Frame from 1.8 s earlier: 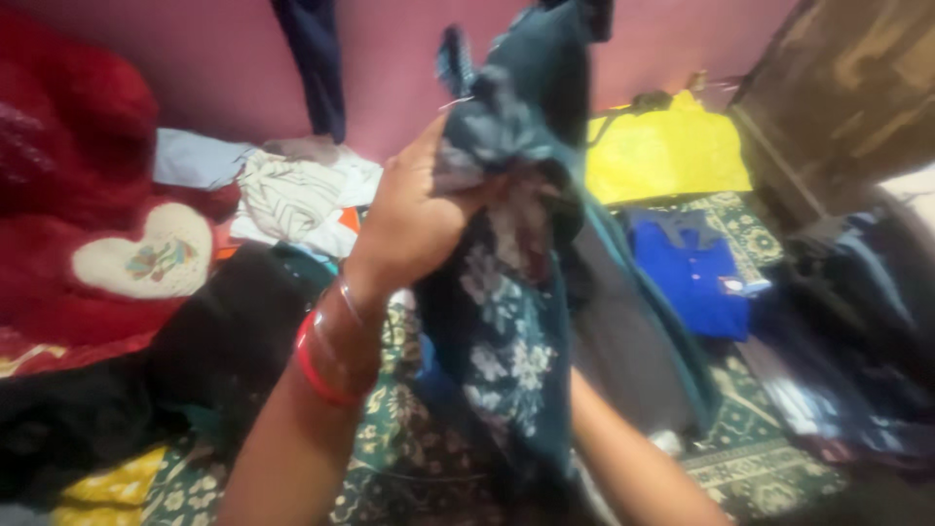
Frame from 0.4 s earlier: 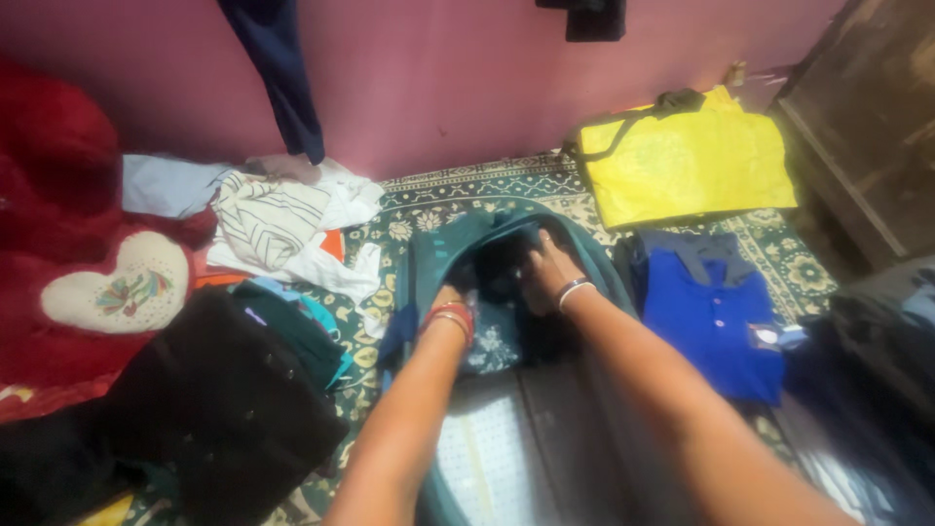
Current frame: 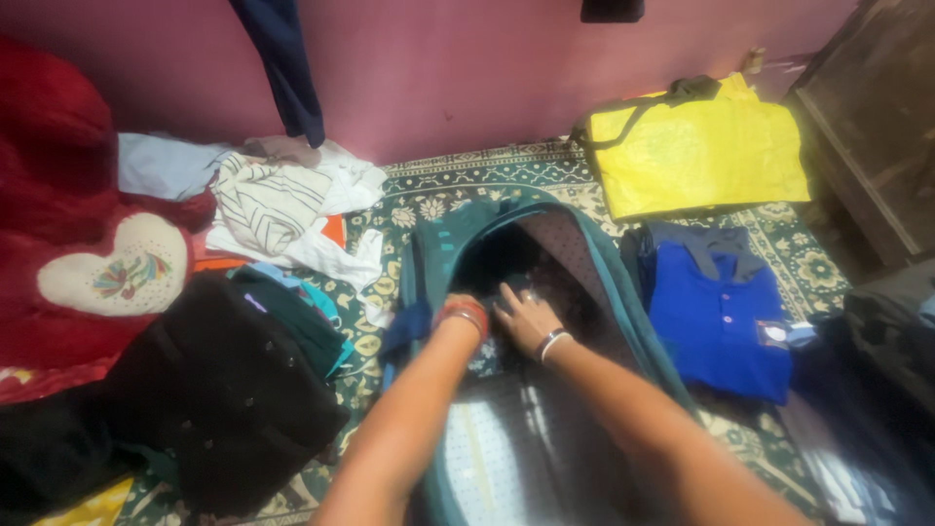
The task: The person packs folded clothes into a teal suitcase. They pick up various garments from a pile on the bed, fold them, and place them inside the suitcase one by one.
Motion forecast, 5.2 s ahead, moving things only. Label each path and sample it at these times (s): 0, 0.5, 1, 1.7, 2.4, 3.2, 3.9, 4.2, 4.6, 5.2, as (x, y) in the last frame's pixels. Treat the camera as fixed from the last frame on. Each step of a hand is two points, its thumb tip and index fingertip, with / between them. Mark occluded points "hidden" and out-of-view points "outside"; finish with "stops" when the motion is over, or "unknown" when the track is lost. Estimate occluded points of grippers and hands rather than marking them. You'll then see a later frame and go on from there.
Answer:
teal duffel suitcase: (533, 365) (533, 365) (532, 392) (472, 422) (459, 439) (472, 427) (475, 415) (481, 415) (483, 416) (494, 407)
dark teal floral garment: (504, 307) (512, 290) (545, 392) stops
left hand: (476, 334)/(475, 313) (495, 306)/(494, 286) (460, 424)/(464, 355) (385, 225)/(418, 204) (484, 362)/(506, 313) outside (393, 351)/(401, 292) (385, 327)/(398, 286) (409, 338)/(415, 289) (455, 337)/(453, 286)
right hand: (509, 321)/(494, 304) (511, 311)/(506, 286) (612, 307)/(629, 265) (646, 419)/(658, 406) (581, 441)/(602, 427) (668, 342)/(657, 305) (604, 340)/(570, 289) (604, 303)/(564, 263) (596, 320)/(558, 262) (577, 309)/(552, 271)

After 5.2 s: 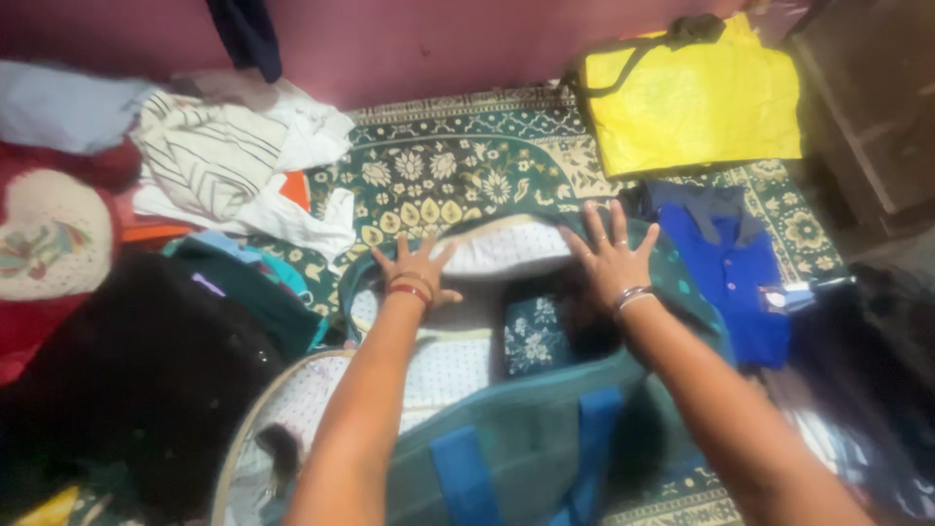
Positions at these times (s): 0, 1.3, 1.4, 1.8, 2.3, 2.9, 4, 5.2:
teal duffel suitcase: (504, 373) (488, 397) (496, 397) (491, 401) (511, 389) (511, 389) (511, 389) (524, 380)
dark teal floral garment: (552, 329) (552, 329) (552, 329) (571, 391) (597, 377) (575, 367) (583, 361) (589, 309)
left hand: (459, 301)/(454, 244) (481, 317)/(467, 260) (492, 320)/(475, 264) (493, 328)/(487, 265) (524, 387)/(527, 321) (542, 406)/(533, 380) (599, 421)/(591, 388) (258, 451)/(239, 427)
right hand: (588, 268)/(563, 227) (628, 434)/(605, 392) (583, 446)/(566, 395) (594, 480)/(571, 459) (607, 482)/(596, 455) (585, 372)/(592, 353) (601, 413)/(607, 392) (320, 445)/(303, 403)

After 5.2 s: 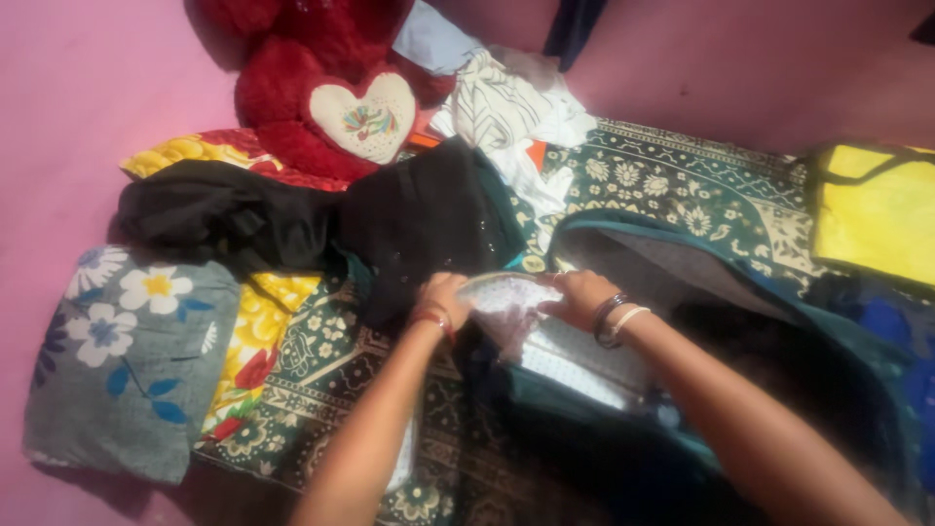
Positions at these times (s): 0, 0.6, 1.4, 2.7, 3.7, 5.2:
teal duffel suitcase: (687, 373) (638, 348) (638, 348) (638, 348) (644, 365) (636, 362)
black buttoned garment: (416, 226) (437, 227) (406, 253) (373, 238) (665, 324) (715, 380)
left hand: (473, 300)/(466, 279) (428, 247)/(417, 210) (382, 236)/(385, 235) (357, 229)/(363, 227) (707, 340)/(687, 324) (713, 469)/(721, 434)
right hand: (543, 307)/(539, 277) (481, 231)/(500, 204) (399, 255)/(396, 229) (368, 264)/(353, 232) (690, 435)/(711, 413) (872, 434)/(862, 400)

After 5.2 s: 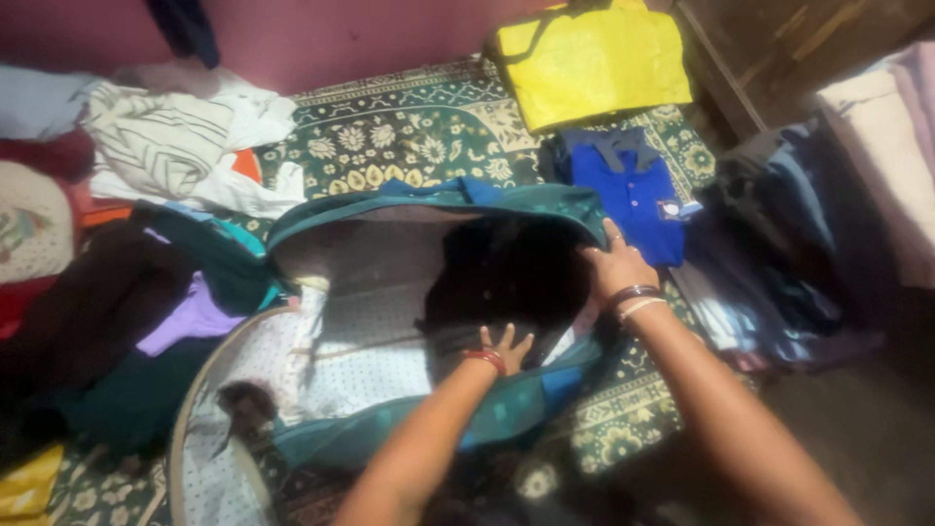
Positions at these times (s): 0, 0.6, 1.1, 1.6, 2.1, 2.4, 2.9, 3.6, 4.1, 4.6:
teal duffel suitcase: (431, 324) (466, 305) (446, 303) (467, 325) (449, 320) (442, 314) (444, 320) (434, 329) (427, 323) (436, 322)
left hand: (531, 368)/(525, 332) (366, 335)/(359, 301) (291, 418)/(264, 382) (305, 384)/(264, 345) (292, 313)/(273, 283) (278, 310)/(259, 276) (288, 312)/(253, 273) (485, 428)/(492, 385) (502, 446)/(527, 415) (510, 423)/(534, 386)
right hand: (592, 274)/(576, 250) (380, 330)/(354, 301) (314, 480)/(319, 447) (335, 491)/(327, 454) (504, 251)/(494, 242) (538, 203)/(530, 197) (541, 241)/(525, 214) (596, 342)/(595, 297) (674, 274)/(668, 263) (606, 277)/(618, 251)

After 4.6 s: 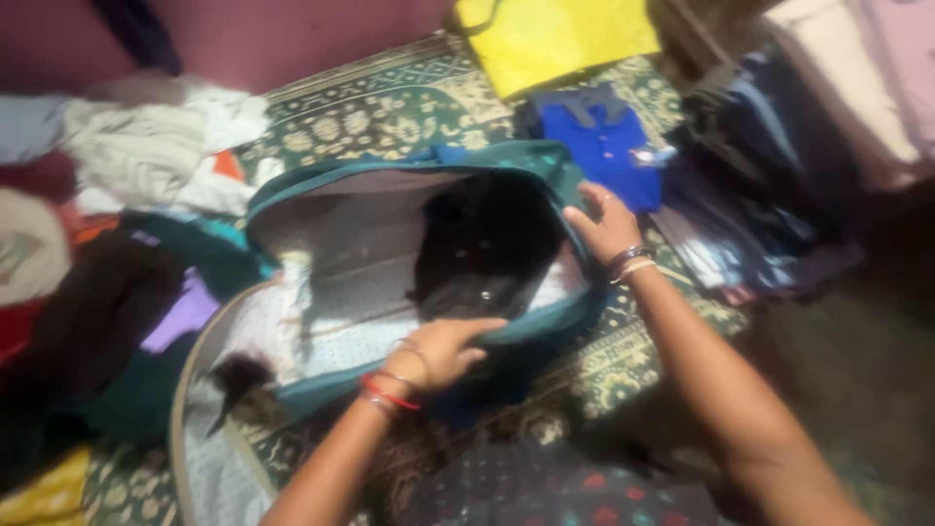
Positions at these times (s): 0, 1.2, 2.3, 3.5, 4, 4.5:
teal duffel suitcase: (416, 285) (358, 274) (309, 269) stops
dark brown folded garment with lilac piece: (95, 321) (95, 321) outside outside outside outside
dark green folded garment: (146, 358) (146, 358) (146, 358) (146, 358) (146, 358) (107, 334)
left hand: (482, 357)/(503, 321) (150, 345)/(163, 356) (28, 336)/(43, 330) outside (126, 389)/(38, 412) (185, 363)/(104, 326)
right hand: (570, 215)/(580, 189) (229, 319)/(198, 299) (128, 288)/(153, 273) (136, 381)/(141, 371) (192, 292)/(200, 284) (200, 283)/(220, 255)

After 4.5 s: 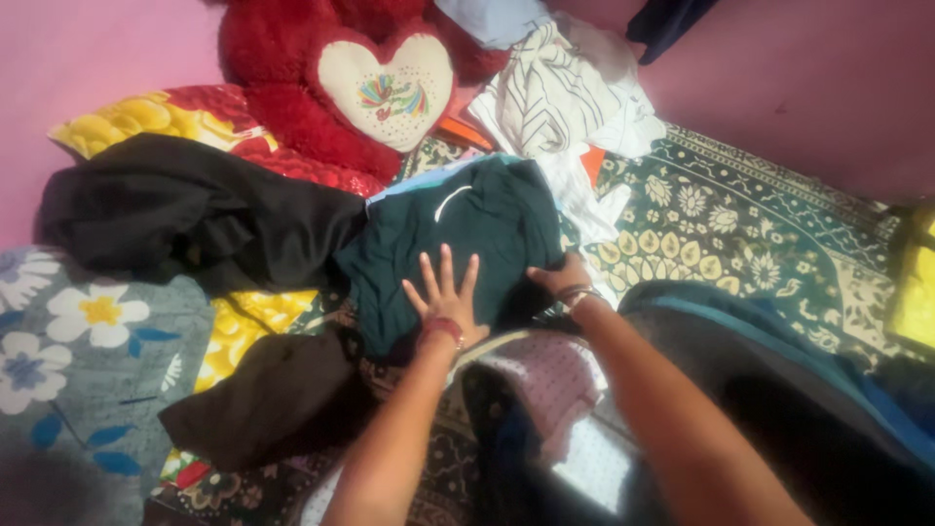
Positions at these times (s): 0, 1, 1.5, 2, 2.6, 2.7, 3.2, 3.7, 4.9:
dark green folded garment: (453, 248) (460, 258) (288, 222) (189, 304) (298, 330) stops
turquoise folded garment: hidden hidden (476, 247) (460, 250) (453, 239) (443, 242) (347, 175) (146, 248) (151, 342)
light blue folded garment: (424, 177) (424, 177) (424, 177) (424, 177) (424, 177) (424, 177) (424, 177) (424, 177) (499, 208)
left hand: (486, 334)/(472, 254) (495, 320)/(492, 266) (284, 273)/(310, 242) (232, 314)/(233, 320) (485, 305)/(443, 258) (488, 293)/(452, 242) (357, 234)/(362, 218) (87, 319)/(106, 259) (489, 242)/(496, 208)
right hand: (535, 268)/(562, 256) (553, 236)/(566, 238) (554, 247)/(552, 245) (508, 282)/(515, 283) (507, 269)/(516, 252) (499, 274)/(505, 246) (491, 296)/(483, 275) (493, 300)/(484, 279) (551, 284)/(539, 269)

